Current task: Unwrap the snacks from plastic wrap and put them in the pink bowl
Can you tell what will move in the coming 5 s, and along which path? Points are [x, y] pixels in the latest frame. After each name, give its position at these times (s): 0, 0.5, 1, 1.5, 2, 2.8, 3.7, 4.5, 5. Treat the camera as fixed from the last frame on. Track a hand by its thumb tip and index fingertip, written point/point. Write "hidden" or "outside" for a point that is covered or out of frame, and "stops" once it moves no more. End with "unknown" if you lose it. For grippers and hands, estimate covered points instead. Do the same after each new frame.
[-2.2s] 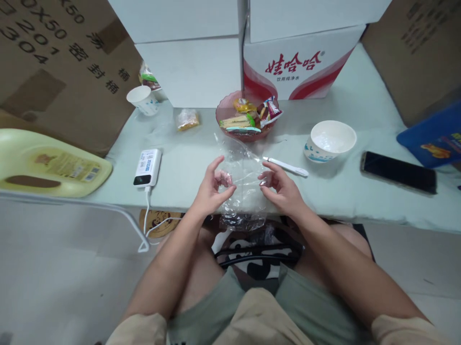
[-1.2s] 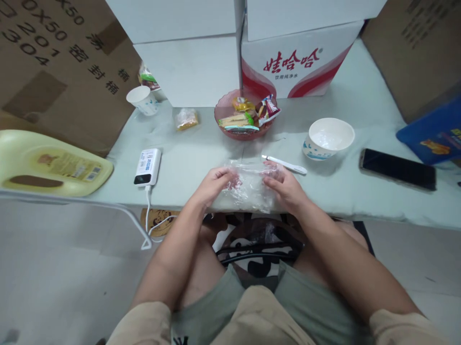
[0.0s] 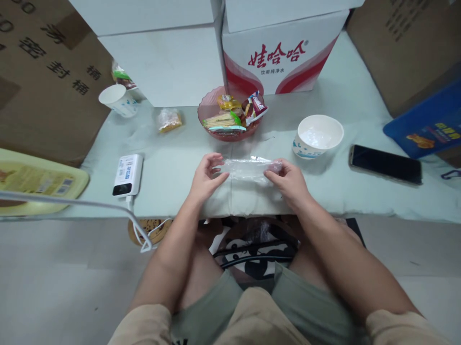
clear plastic wrap sheet: [246, 171] [245, 176] [315, 140] hidden hidden hidden [307, 135] stops
clear plastic wrap sheet: [169, 118] [169, 118] [169, 118] [169, 118] [169, 118] [168, 130] [217, 155] [204, 151] [224, 173]
yellow snack packet: [170, 124] [170, 124] [170, 124] [170, 124] [170, 124] [166, 132] [216, 161] [199, 154] [217, 179]
white utility knife: [270, 162] [270, 162] [270, 162] [270, 162] [270, 162] hidden [266, 165] [227, 182] [268, 176]
left hand: [230, 175]/[219, 160] [251, 183]/[247, 173] [234, 171]/[235, 167] [229, 169]/[228, 174] [202, 160]/[204, 172] [199, 161]/[193, 171] [218, 167]/[214, 149] [205, 164]/[203, 149] [207, 177]/[229, 176]
right hand: [265, 172]/[269, 167] [248, 183]/[252, 174] [306, 150]/[319, 149] [305, 141]/[303, 141] unknown

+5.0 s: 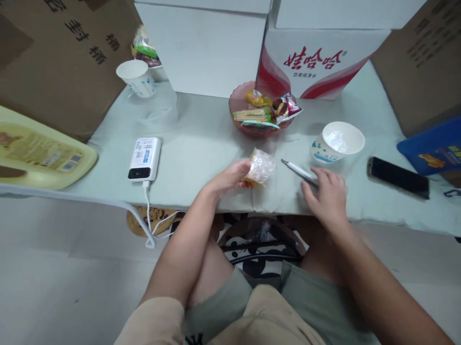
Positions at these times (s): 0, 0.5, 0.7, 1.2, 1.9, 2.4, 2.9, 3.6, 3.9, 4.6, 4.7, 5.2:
clear plastic wrap sheet: [261, 166] [265, 169] [267, 168] [274, 169] [282, 169] [265, 167] [261, 170] [269, 170] [274, 170] [273, 171] [267, 170] [270, 176]
yellow snack packet: [257, 170] [257, 170] [262, 168] [271, 170] [276, 172] [268, 172] [264, 176] [277, 173] [277, 173] [282, 178] [288, 174] [304, 89]
white utility knife: [301, 173] [313, 172] stops
left hand: [255, 166]/[262, 170] [248, 168]/[246, 153] [258, 173]/[255, 157] [262, 165]/[259, 166] [255, 168]/[253, 166] [243, 153]/[240, 163] [237, 148]/[237, 162] [250, 141]/[244, 159] [242, 137]/[239, 155] [244, 140]/[239, 157] [233, 139]/[232, 155] [244, 156]/[242, 168]
right hand: [302, 183]/[304, 171] [288, 167]/[288, 170] [288, 172]/[290, 165] [284, 179]/[283, 177] [301, 175]/[299, 165] [288, 182]/[277, 178] [274, 182]/[268, 180] [291, 174]/[289, 158] [314, 172]/[315, 159] [287, 180]/[282, 169] [292, 180]/[292, 168] [299, 95]/[308, 87]

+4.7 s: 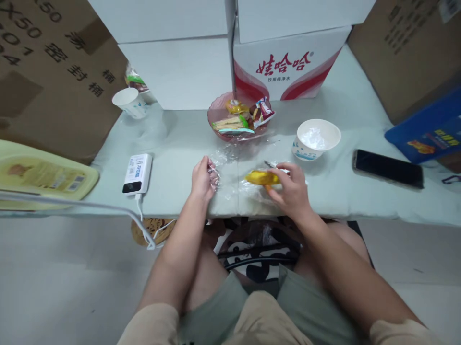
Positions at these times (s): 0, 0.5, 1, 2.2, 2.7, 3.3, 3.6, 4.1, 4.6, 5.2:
clear plastic wrap sheet: [246, 174] [247, 180] [241, 186] [248, 175] [244, 180] [233, 182] [241, 183] [247, 185] [246, 168] [242, 182]
yellow snack packet: [262, 177] [265, 97] [250, 114] [250, 119] stops
left hand: [209, 149]/[210, 164] [223, 164]/[220, 175] [221, 168]/[217, 182] [217, 159]/[210, 148] [211, 155]/[207, 155] [208, 166]/[206, 156] [215, 162]/[211, 159] [212, 160]/[212, 168] [210, 156]/[201, 156] [212, 157]/[208, 156]
right hand: [269, 182]/[267, 171] [262, 102]/[271, 93] [253, 127]/[250, 122] [290, 179]/[286, 150] [285, 165]/[282, 164] [275, 174]/[279, 169] [277, 166]/[278, 164] [290, 157]/[285, 163] [290, 156]/[288, 158] [282, 163]/[279, 160]

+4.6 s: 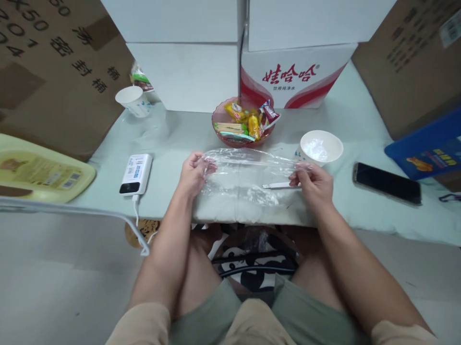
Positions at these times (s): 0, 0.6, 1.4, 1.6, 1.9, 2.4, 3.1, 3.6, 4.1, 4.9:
clear plastic wrap sheet: [249, 175] [243, 189] [250, 189] [245, 188] [249, 188] [241, 187] [238, 190] [240, 189] [237, 195] [239, 202]
left hand: [213, 161]/[204, 160] [214, 162]/[210, 161] [218, 160]/[214, 161] [216, 157]/[213, 158] [214, 155]/[211, 157] [206, 157]/[208, 153] [209, 172]/[201, 164] [211, 158]/[207, 163] [218, 161]/[213, 165] [234, 183]/[232, 170]
right hand: [294, 166]/[292, 167] [285, 172]/[282, 168] [299, 169]/[305, 165] [286, 179]/[292, 169] [293, 173]/[298, 171] [280, 185]/[279, 177] [280, 195]/[275, 181] [283, 193]/[283, 173] [254, 186]/[249, 173] [246, 198]/[247, 200]

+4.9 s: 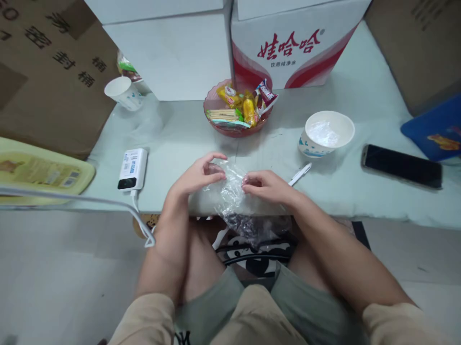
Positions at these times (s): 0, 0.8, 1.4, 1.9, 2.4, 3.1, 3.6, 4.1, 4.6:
clear plastic wrap sheet: [234, 194] [238, 178] [243, 181] [243, 179] [245, 171] [243, 173] [247, 160] [278, 162] hidden
left hand: [227, 175]/[226, 161] [238, 167]/[240, 163] [227, 172]/[226, 164] [229, 179]/[223, 155] [238, 168]/[237, 164] [233, 174]/[225, 156] [250, 177]/[243, 152] [239, 167]/[239, 159] [237, 165]/[239, 165]
right hand: [241, 189]/[243, 191] [255, 168]/[250, 162] [269, 170]/[259, 160] [257, 175]/[259, 152] [256, 169]/[253, 169] [259, 174]/[263, 159] [253, 180]/[254, 181] [285, 163]/[294, 166] [310, 148]/[306, 147]

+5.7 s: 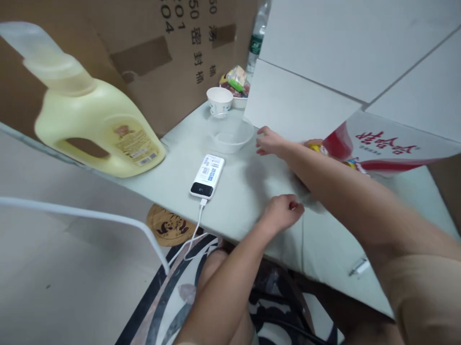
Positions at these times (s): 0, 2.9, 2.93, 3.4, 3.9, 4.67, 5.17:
white utility knife: [360, 267] [360, 267] [360, 267] [360, 267] [352, 258] [381, 235] [388, 230]
green snack packet in plastic wrap: [237, 80] [360, 226] [362, 227] [380, 233] [348, 213] [385, 251] [386, 257]
left hand: [300, 208]/[291, 212] [345, 211]/[331, 198] [347, 213]/[333, 201] [371, 245]/[353, 224] [336, 220]/[329, 215] [372, 248]/[348, 212] [379, 273]/[342, 214]
right hand: [253, 144]/[253, 134] [359, 242]/[358, 234] [357, 243]/[356, 235] [360, 240]/[359, 241] [379, 265]/[362, 249] [380, 250]/[377, 232] [386, 228]/[373, 229]

